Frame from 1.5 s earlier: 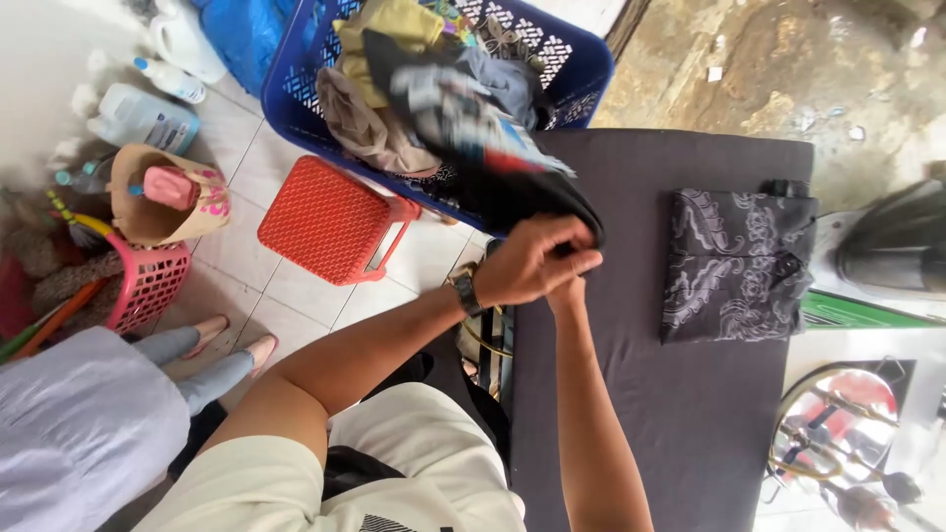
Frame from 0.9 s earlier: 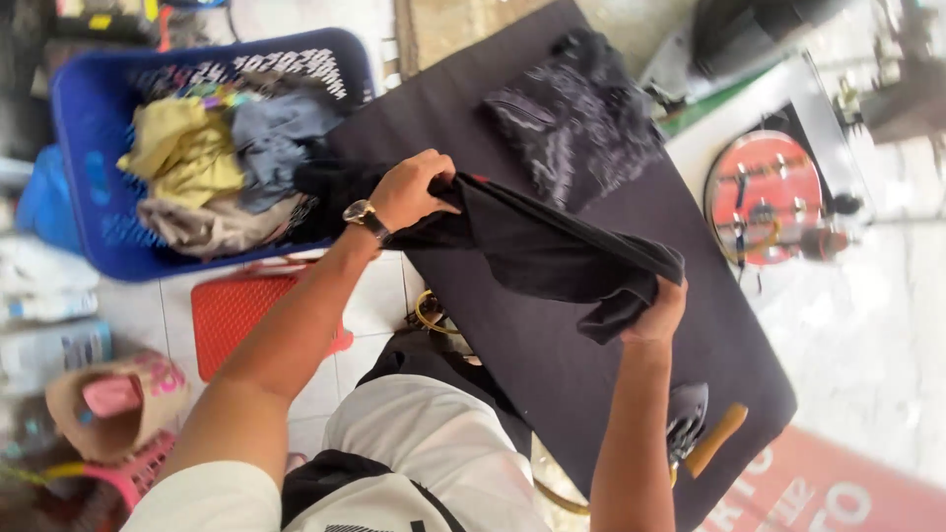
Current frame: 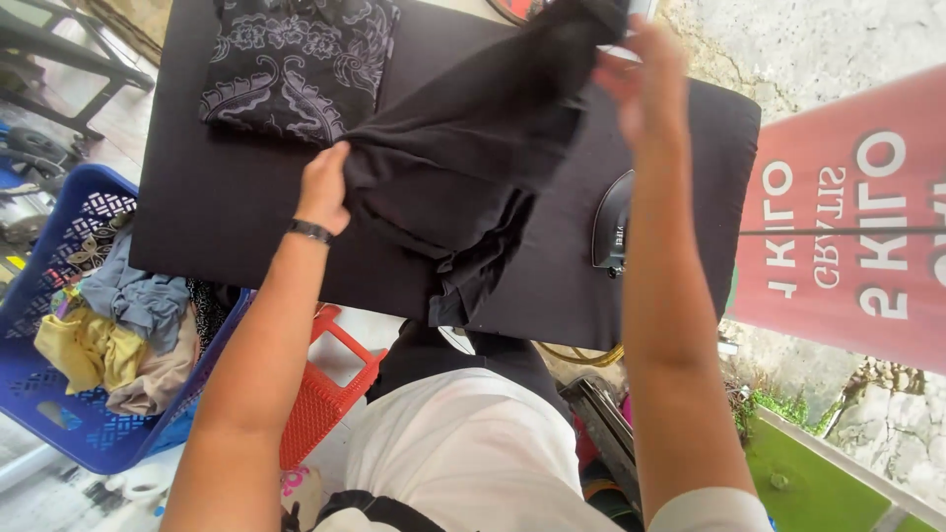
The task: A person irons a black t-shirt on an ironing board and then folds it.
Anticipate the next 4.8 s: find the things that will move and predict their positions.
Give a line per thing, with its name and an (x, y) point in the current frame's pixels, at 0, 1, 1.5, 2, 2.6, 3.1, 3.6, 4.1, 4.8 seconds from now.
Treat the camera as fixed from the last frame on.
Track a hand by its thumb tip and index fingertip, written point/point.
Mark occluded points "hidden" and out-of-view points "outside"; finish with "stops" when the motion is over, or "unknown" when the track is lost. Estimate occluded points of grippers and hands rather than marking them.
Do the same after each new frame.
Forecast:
black t-shirt: (466, 163) (433, 172) (406, 194) (403, 206) (473, 183) (471, 180) (453, 190) (425, 217) (438, 212)
steam iron with wooden handle: (615, 225) (615, 225) (615, 225) (615, 225) (615, 225) (654, 226) (664, 214) stops
left hand: (348, 143)/(357, 145) (333, 197)/(305, 155) (237, 102)/(248, 93) (261, 119)/(266, 114) (388, 196)/(363, 198) (391, 198)/(388, 201) (392, 256)/(374, 240) (353, 172)/(303, 150) (352, 36)/(363, 43)
right hand: (632, 25)/(631, 25) (557, 206)/(556, 220) (469, 321)/(489, 335) (530, 179)/(529, 192) (634, 240)/(649, 232) (664, 230)/(689, 210) (526, 239)/(527, 230) (508, 254)/(530, 217) (580, 241)/(575, 226)

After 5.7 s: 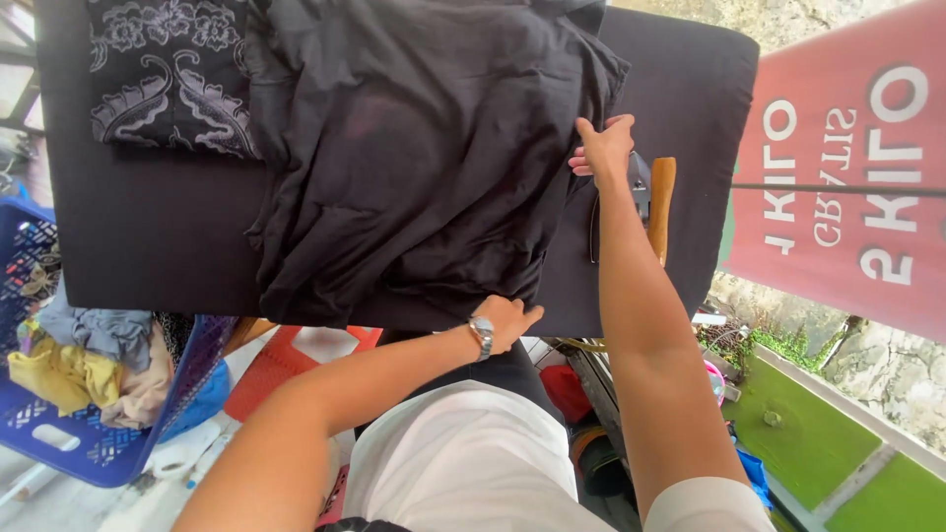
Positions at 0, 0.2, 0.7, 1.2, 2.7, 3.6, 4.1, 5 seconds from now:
black t-shirt: (429, 155) (431, 157) (451, 161) (451, 171) (437, 174) (428, 143) (418, 135) (450, 139)
steam iron with wooden handle: (640, 207) (640, 207) (640, 207) (666, 208) (661, 202) stops
left hand: (508, 344)/(543, 307) (531, 334)/(533, 332) (555, 321)/(569, 310) (290, 215)/(267, 203) (244, 247)/(233, 248) (535, 170)/(529, 169) (510, 108)/(502, 115) (599, 54)/(570, 73)
right hand: (582, 120)/(609, 124) (617, 110)/(617, 116) (642, 113)/(649, 98) (679, 190)/(713, 167) (600, 275)/(614, 288) (604, 126)/(618, 125) (567, 125)/(589, 125) (588, 173)/(590, 184)

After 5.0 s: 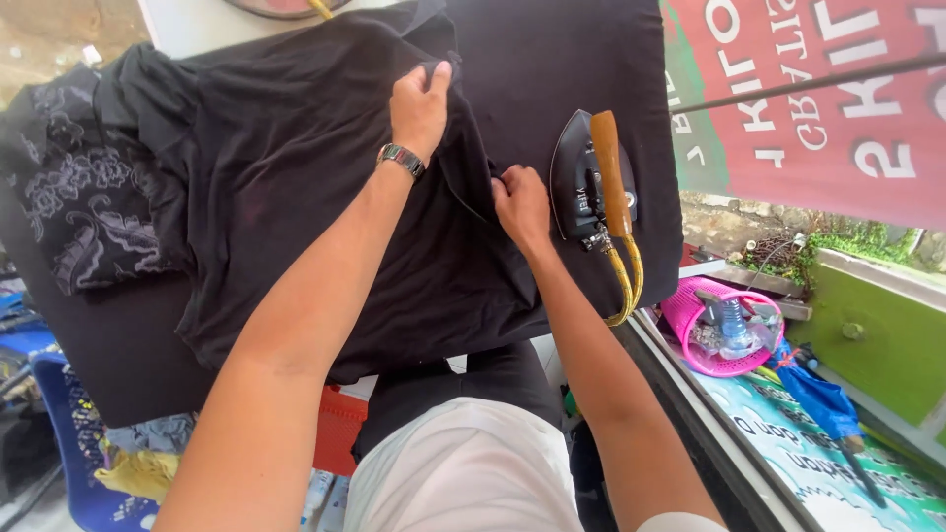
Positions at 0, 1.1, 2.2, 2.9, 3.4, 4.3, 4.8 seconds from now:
black t-shirt: (340, 199) (355, 194) (358, 193) (334, 198) (327, 216) (343, 222) (364, 220)
left hand: (443, 63)/(419, 97) (474, 42)/(474, 54) (162, 126)/(163, 126) (433, 283)/(434, 281) (476, 299)/(480, 277) (536, 351)/(539, 358) (558, 356)/(562, 351)
right hand: (495, 179)/(503, 188) (519, 235)/(544, 256) (493, 1)/(503, 7) (492, 273)/(540, 258) (535, 268)/(516, 278) (429, 23)/(448, 5) unknown

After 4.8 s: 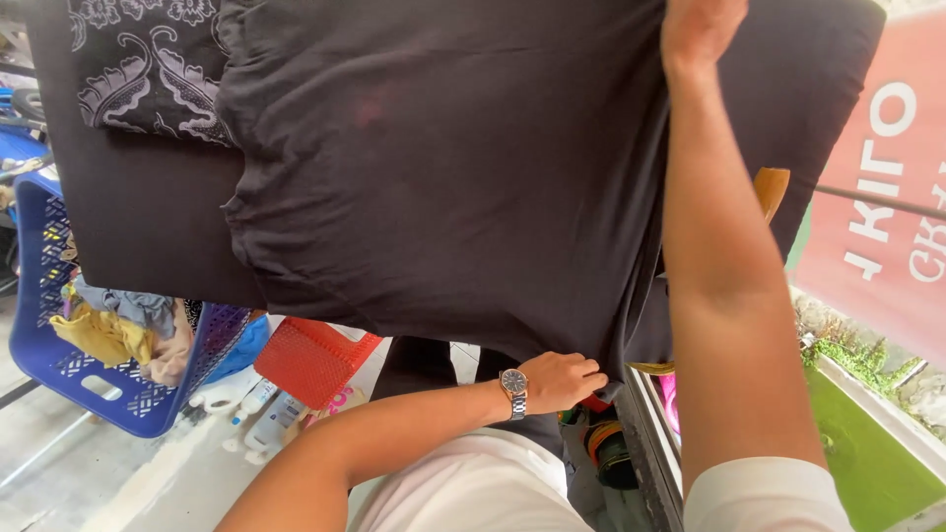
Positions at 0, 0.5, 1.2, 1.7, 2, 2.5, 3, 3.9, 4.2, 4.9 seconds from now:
black t-shirt: (443, 170) (442, 164) (466, 155) (455, 155) (456, 153) (449, 158) (460, 165) (453, 143) stops
steam iron with wooden handle: (766, 199) (766, 199) (724, 217) (749, 234) (577, 244) (502, 188) (319, 257) (511, 154) (608, 53) (430, 199)
left hand: (595, 388)/(598, 383) (593, 370)/(607, 363) (502, 159)/(489, 108) (533, 255)/(548, 229) (328, 183)/(303, 143) (260, 181)/(249, 199) (240, 193)/(236, 203) (354, 136)/(326, 88) (333, 123)/(302, 73) (325, 127)/(305, 88)

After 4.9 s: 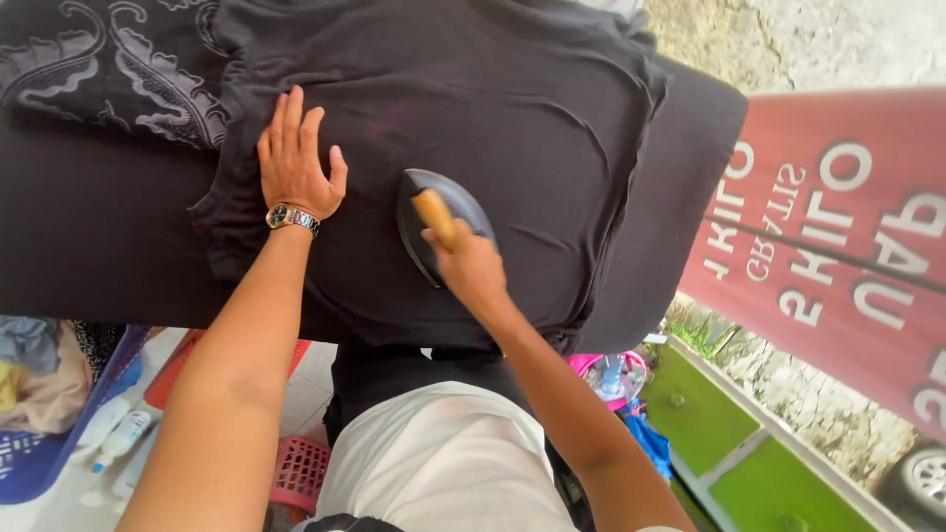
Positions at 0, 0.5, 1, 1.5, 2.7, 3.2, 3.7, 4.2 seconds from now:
steam iron with wooden handle: (442, 226) (611, 250) (490, 172) (483, 197) (496, 190) (530, 140) (536, 198) (589, 220)
left hand: (334, 151)/(318, 111) (334, 151)/(316, 113) (332, 153)/(315, 112) (331, 152)/(314, 113) (304, 17)/outside (363, 148)/(344, 99) (363, 152)/(347, 102) (354, 159)/(340, 112)
right hand: (431, 234)/(451, 239) (627, 237)/(623, 257) (494, 169)/(500, 178) (498, 179)/(510, 209) (652, 103)/(654, 102) (538, 133)/(558, 139) (548, 188)/(562, 195) (605, 205)/(605, 216)

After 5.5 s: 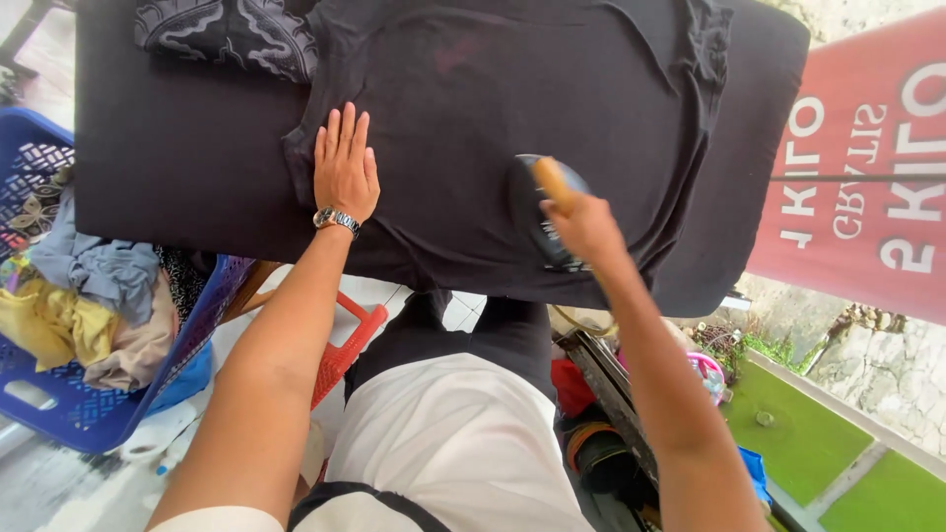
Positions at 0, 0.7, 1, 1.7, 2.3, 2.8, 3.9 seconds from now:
steam iron with wooden handle: (550, 211) (613, 213) (638, 182) (642, 63) (570, 121) (573, 168) (605, 123)
left hand: (369, 146)/(367, 109) (366, 143)/(367, 110) (363, 140)/(363, 106) (364, 143)/(363, 105) (364, 148)/(362, 108) (475, 116)/(470, 146) (643, 369)/(621, 382)
right hand: (547, 203)/(557, 209) (619, 193)/(623, 207) (651, 166)/(653, 186) (665, 32)/(680, 52) (580, 103)/(587, 128) (580, 153)/(586, 170) (617, 103)/(620, 124)

